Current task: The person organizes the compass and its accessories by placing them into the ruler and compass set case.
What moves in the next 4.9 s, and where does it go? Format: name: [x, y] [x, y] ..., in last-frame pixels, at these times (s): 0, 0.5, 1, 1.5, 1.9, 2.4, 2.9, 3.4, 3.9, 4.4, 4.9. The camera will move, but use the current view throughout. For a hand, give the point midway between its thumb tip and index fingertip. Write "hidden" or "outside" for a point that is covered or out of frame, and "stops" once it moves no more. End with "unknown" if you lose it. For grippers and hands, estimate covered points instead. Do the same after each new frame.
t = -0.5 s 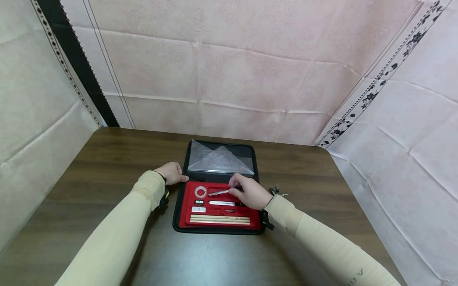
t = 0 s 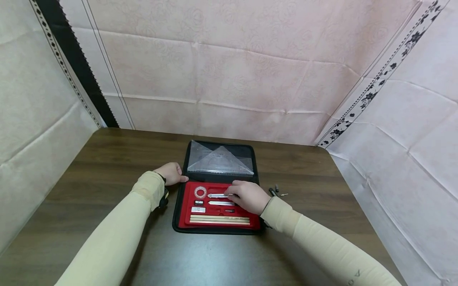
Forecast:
black utility knife: [273, 192] [273, 192] [273, 192] [273, 192] [275, 195] [277, 197] [276, 199] [258, 185] [224, 189] stops
right hand: [225, 199] [225, 199] [225, 202] [231, 202] [245, 198] [280, 206] [284, 208] [263, 192] [231, 191] [229, 193] [235, 197]

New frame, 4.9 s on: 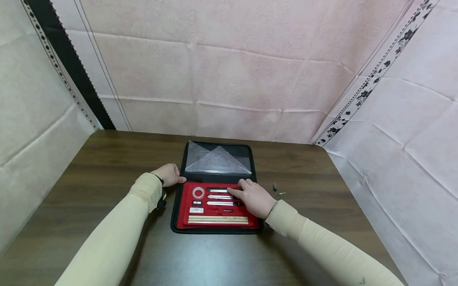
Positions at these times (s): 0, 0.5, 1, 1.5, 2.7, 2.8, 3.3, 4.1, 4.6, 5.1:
small dark compass attachment: [275, 188] [275, 188] [273, 186] [272, 184] [213, 207] [210, 207] [212, 211] stops
right hand: [233, 197] [236, 196] [267, 184] [271, 185] [213, 212] [209, 213] [211, 216] [218, 218] [263, 194] [284, 195]

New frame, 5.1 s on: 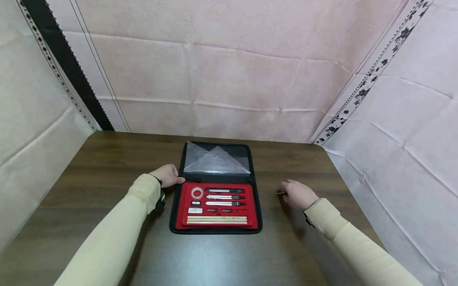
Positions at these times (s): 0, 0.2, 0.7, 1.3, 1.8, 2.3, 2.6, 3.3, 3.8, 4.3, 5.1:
small metal compass needle tip: [281, 193] [279, 193] [274, 193] [239, 210] stops
left hand: [178, 179] [178, 179] [178, 178] [178, 178] [178, 179] [178, 179] [178, 178] [176, 169] stops
right hand: [282, 194] [281, 194] [276, 196] [239, 214] [240, 215] [241, 219] [244, 217] [255, 167] [251, 167] [251, 171] [254, 171]

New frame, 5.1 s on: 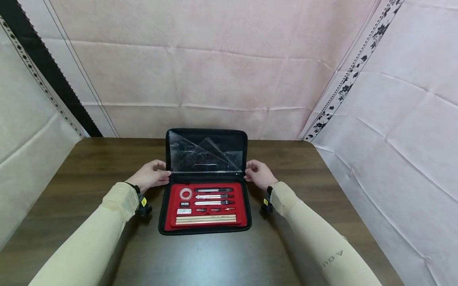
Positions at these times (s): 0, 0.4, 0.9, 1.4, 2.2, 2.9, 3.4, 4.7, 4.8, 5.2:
black zippered drafting set case: [206, 184] [205, 202] [206, 202] stops
left hand: [168, 170] [165, 177] [168, 178] [169, 183] [172, 183] [171, 184] [173, 185] stops
right hand: [244, 170] [245, 179] [243, 180] [241, 176] [242, 176] [249, 194] [248, 192] [227, 225] [217, 226] [189, 231]

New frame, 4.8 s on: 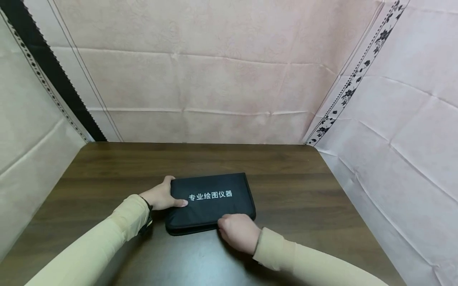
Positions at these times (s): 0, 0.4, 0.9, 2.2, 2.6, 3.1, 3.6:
left hand: [178, 190] [178, 190] [179, 185] [175, 211] [169, 214] [162, 207] [162, 182]
right hand: [220, 231] [192, 236] [209, 202] [229, 184] stops

